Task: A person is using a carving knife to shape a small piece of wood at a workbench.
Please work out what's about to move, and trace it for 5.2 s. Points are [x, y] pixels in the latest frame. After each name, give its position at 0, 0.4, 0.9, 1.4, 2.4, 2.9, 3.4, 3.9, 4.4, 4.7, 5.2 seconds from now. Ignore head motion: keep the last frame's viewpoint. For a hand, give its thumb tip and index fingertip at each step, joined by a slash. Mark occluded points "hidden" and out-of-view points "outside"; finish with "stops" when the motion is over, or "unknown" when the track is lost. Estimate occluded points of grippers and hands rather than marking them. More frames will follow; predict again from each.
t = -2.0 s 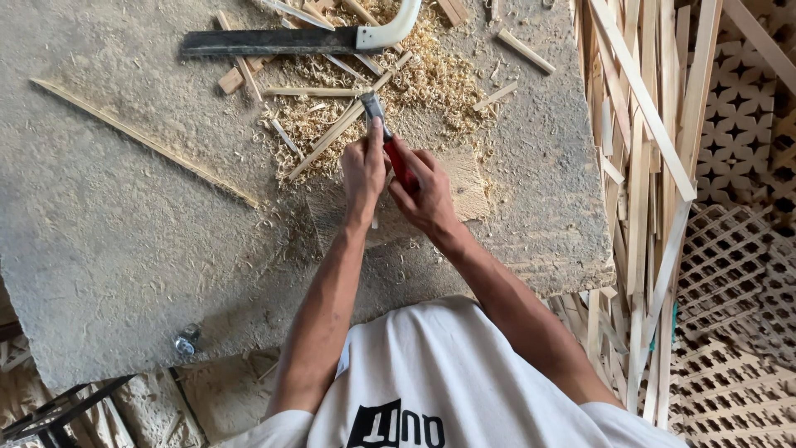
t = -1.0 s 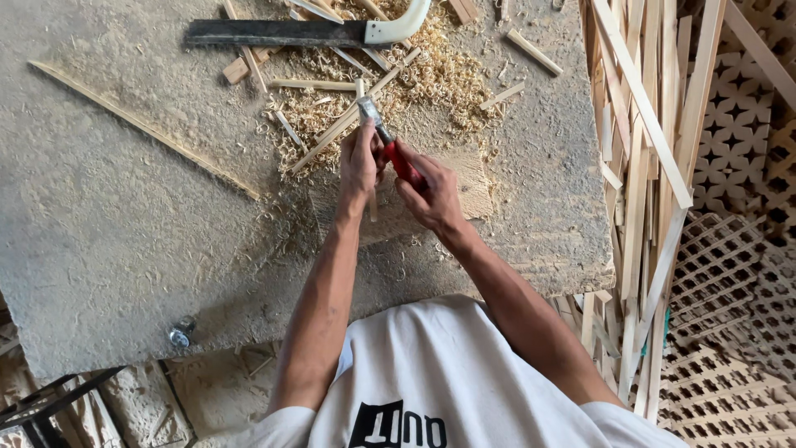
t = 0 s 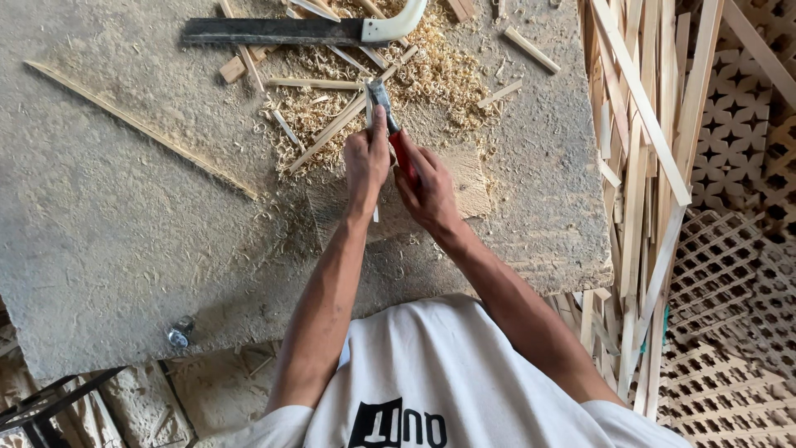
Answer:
left hand: [381, 115]/[387, 155] [382, 113]/[391, 151] [370, 118]/[385, 141] [381, 116]/[386, 155] [371, 120]/[382, 129] [374, 120]/[387, 138] stops

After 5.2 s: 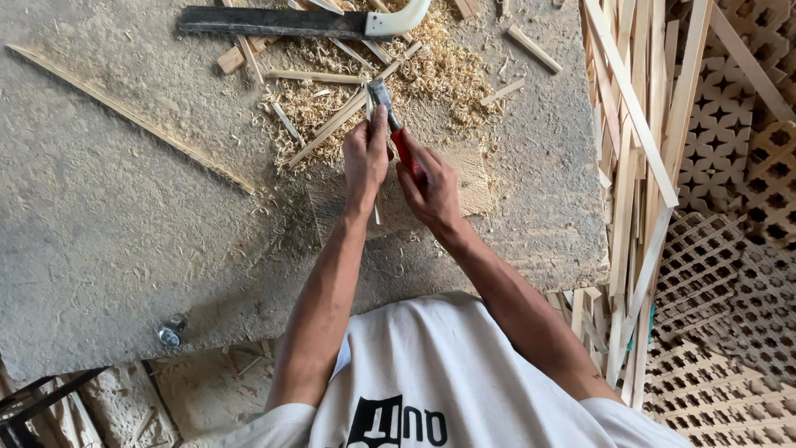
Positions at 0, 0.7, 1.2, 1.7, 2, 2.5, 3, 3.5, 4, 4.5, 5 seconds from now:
left hand: [384, 113]/[391, 140] [385, 116]/[392, 140] [374, 116]/[391, 140] [366, 113]/[383, 131] [371, 115]/[385, 132] [374, 115]/[388, 138] [368, 112]/[379, 137] [377, 108]/[386, 143] [370, 107]/[389, 140] [366, 109]/[381, 127] [372, 113]/[385, 132]

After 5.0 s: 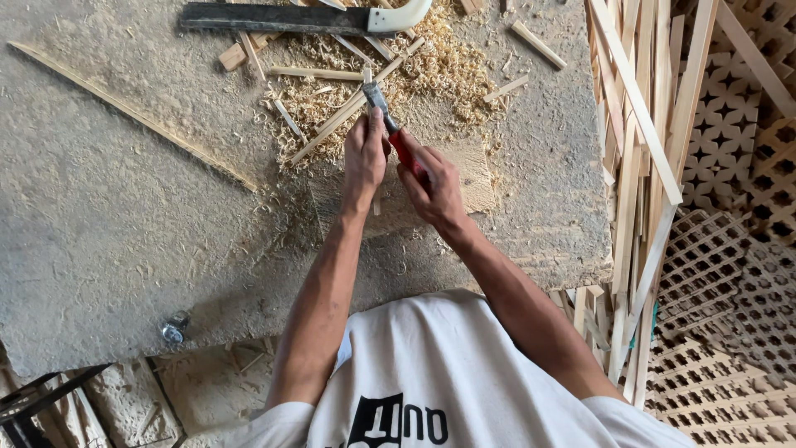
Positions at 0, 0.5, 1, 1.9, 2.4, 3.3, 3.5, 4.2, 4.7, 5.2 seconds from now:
left hand: [375, 112]/[388, 131] [382, 112]/[391, 141] [380, 111]/[389, 144] [371, 112]/[378, 144] [370, 109]/[376, 140] [381, 113]/[391, 148] [386, 111]/[391, 148] [363, 108]/[382, 134] [377, 115]/[393, 134] [386, 113]/[397, 139]

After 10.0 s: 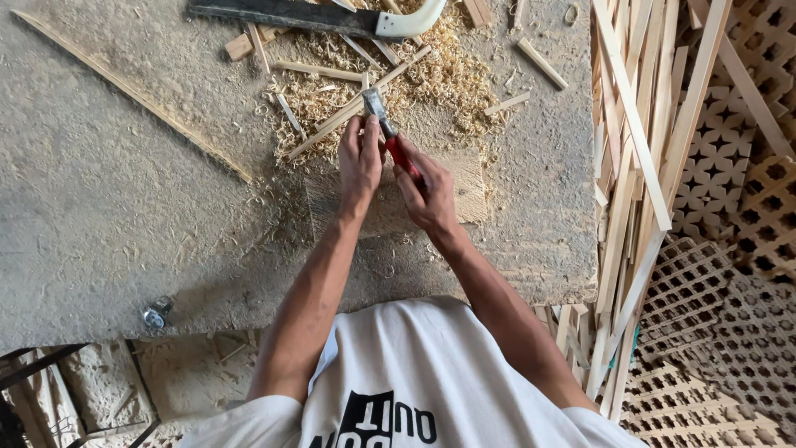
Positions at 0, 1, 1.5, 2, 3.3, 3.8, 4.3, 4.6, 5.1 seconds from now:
left hand: [373, 119]/[383, 129] [377, 117]/[387, 132] [377, 122]/[386, 140] [386, 114]/[391, 137] [378, 114]/[392, 140] [388, 119]/[398, 149] [376, 120]/[386, 135] stops

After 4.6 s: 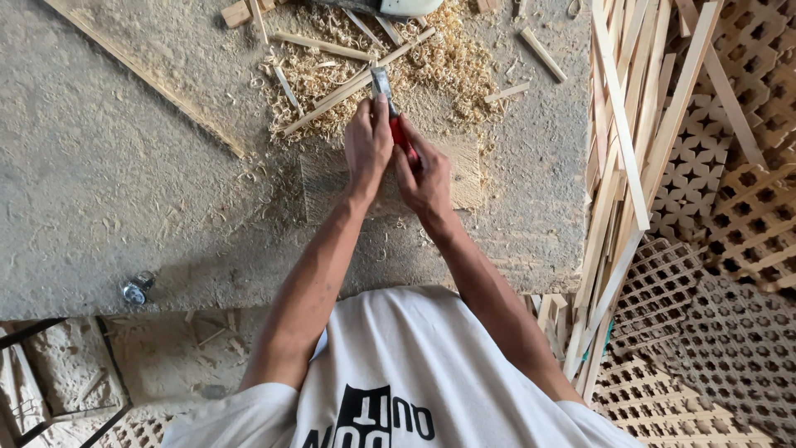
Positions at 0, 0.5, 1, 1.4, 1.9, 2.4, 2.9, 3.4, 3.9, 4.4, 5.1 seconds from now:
red-handled carving chisel: [394, 119] [391, 116] [389, 122] [390, 115] [399, 114] [380, 129] [387, 123] [388, 122] [384, 122] [390, 117] [399, 110]
small thin wooden stick: [376, 132] [375, 125] [368, 133] [370, 135] [372, 138] [358, 134] [365, 139] [366, 133] [364, 132] [371, 135] [365, 132]
left hand: [382, 98]/[389, 115] [378, 93]/[391, 114] [371, 94]/[381, 113] [377, 97]/[386, 120] [376, 101]/[389, 123] [361, 94]/[371, 117] [374, 97]/[383, 124] [374, 97]/[382, 120] [368, 97]/[383, 119] [382, 97]/[390, 117] [364, 98]/[375, 110]
right hand: [398, 151]/[403, 122] [397, 147]/[400, 117] [398, 153]/[399, 122] [396, 146]/[399, 116] [405, 144]/[410, 114] [390, 157]/[388, 128] [396, 151]/[398, 124] [397, 150]/[397, 123] [394, 151]/[393, 121] [399, 144]/[402, 117] [388, 147]/[416, 107]

